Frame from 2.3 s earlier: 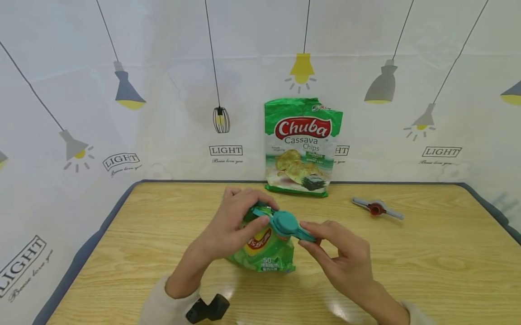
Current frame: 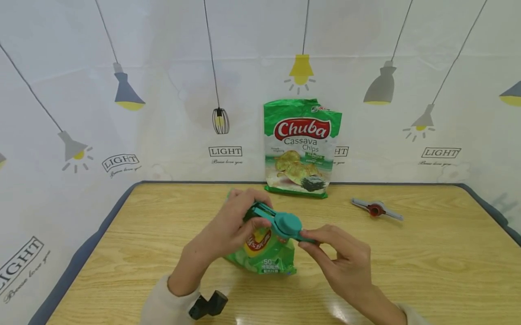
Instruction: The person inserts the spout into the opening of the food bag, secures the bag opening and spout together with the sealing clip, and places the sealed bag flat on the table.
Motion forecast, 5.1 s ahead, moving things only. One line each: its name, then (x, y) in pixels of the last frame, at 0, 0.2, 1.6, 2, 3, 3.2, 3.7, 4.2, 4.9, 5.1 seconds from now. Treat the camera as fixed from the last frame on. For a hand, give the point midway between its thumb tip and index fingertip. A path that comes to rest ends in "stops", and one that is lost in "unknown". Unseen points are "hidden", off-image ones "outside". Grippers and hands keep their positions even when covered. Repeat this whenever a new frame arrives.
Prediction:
green Lay's chip bag: (263, 247) (263, 247) (267, 249) (266, 247) (269, 239) (270, 238) (270, 238) (254, 226) (219, 217) (209, 220)
teal sealing clip with spout: (286, 225) (286, 225) (288, 224) (290, 220) (305, 209) (305, 207) (305, 207) (282, 191) (245, 176) (236, 177)
left hand: (271, 213) (271, 214) (272, 211) (274, 205) (245, 245) (251, 249) (250, 250) (233, 238) (201, 230) (189, 228)
right hand: (300, 237) (300, 238) (305, 237) (307, 232) (324, 217) (330, 215) (293, 265) (272, 256) (237, 248) (224, 248)

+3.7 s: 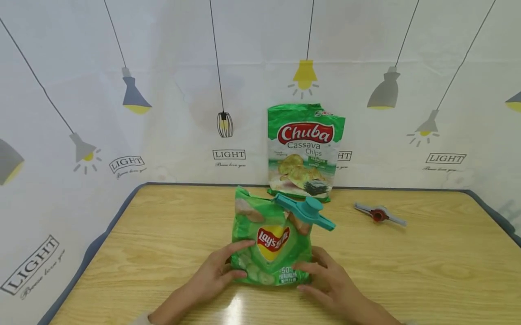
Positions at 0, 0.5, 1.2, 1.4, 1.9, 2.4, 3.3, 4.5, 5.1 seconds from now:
green Lay's chip bag: (272, 241) (256, 229) (222, 219) (212, 222) (194, 218) (191, 221) stops
teal sealing clip with spout: (308, 210) (285, 195) (248, 179) (239, 180) (225, 177) (222, 186) stops
left hand: (252, 252) (236, 240) (204, 231) (192, 229) (174, 222) (168, 222) (164, 221) (266, 208) (294, 222)
right hand: (295, 269) (274, 259) (239, 250) (227, 251) (208, 241) (203, 237) (215, 228) (322, 217) (376, 217)

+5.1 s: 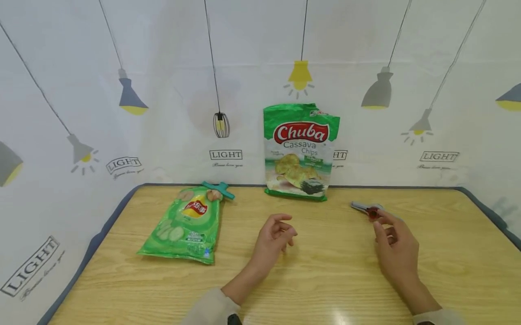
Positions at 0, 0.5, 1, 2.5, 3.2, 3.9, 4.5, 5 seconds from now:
grey sealing clip: (367, 209) (367, 209) (376, 209) (371, 208) (334, 228) (323, 236) (320, 238) (317, 239)
red capped spout: (373, 212) (373, 212) (373, 213) (368, 209) (333, 228) (323, 236) (319, 239) (317, 239)
left hand: (291, 221) (299, 229) (298, 229) (297, 229) (295, 225) (298, 230) (293, 234) (292, 231)
right hand: (371, 215) (396, 212) (386, 213) (381, 215) (350, 228) (339, 234) (333, 239) (331, 240)

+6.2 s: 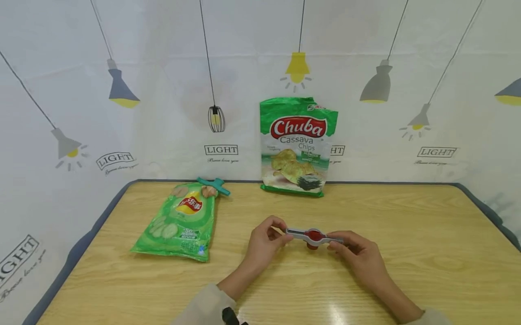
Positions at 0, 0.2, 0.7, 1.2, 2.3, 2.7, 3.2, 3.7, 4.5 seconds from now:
grey sealing clip: (315, 237) (315, 236) (315, 236) (313, 240) (306, 250) (306, 251) (305, 253) (342, 238) (385, 233)
red capped spout: (314, 237) (314, 236) (314, 237) (314, 241) (305, 246) (305, 246) (304, 243) (299, 234) (300, 239)
left hand: (290, 228) (289, 229) (288, 229) (291, 233) (303, 240) (302, 242) (297, 238) (292, 229) (292, 234)
right hand: (330, 236) (328, 237) (327, 237) (327, 241) (315, 252) (314, 253) (318, 252) (354, 244) (395, 237)

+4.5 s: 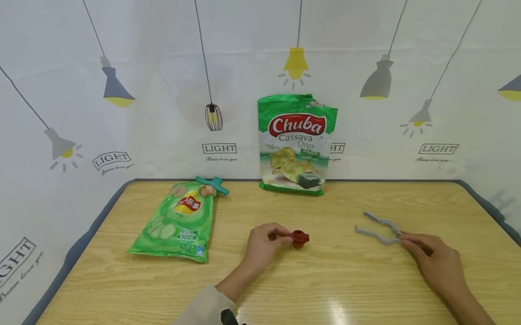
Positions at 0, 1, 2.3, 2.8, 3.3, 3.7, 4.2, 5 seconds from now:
Chuba cassava chips bag: (295, 144) (295, 144) (295, 147) (293, 147) (292, 151) (299, 162) (301, 173) (285, 204)
red capped spout: (300, 238) (304, 236) (307, 235) (310, 234) (312, 238) (318, 237) (330, 231) (371, 183)
left hand: (292, 234) (290, 228) (273, 175) (278, 181) (284, 187) (284, 186) (281, 193) (265, 216)
right hand: (395, 235) (376, 230) (307, 245) (307, 243) (307, 239) (313, 234) (319, 227) (359, 181)

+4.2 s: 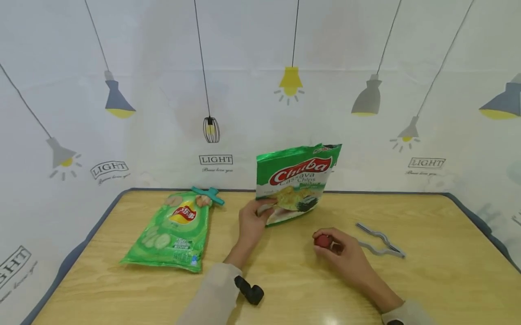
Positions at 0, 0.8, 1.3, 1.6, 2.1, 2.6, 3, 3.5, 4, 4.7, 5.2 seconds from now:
Chuba cassava chips bag: (296, 183) (279, 213) (273, 231) (273, 220) (275, 224) (275, 234) (273, 232) (270, 232) stops
red capped spout: (323, 241) (361, 193) (339, 183) (332, 177) (329, 179) (331, 180) (331, 186) (315, 192) (317, 190) (321, 197) (316, 202)
left hand: (276, 203) (259, 225) (250, 238) (249, 227) (260, 200) (257, 210) (241, 200) (238, 199) (243, 201) (248, 206) (246, 202)
right hand: (313, 237) (349, 191) (329, 181) (325, 174) (325, 176) (327, 176) (326, 180) (312, 187) (312, 182) (312, 195) (310, 200)

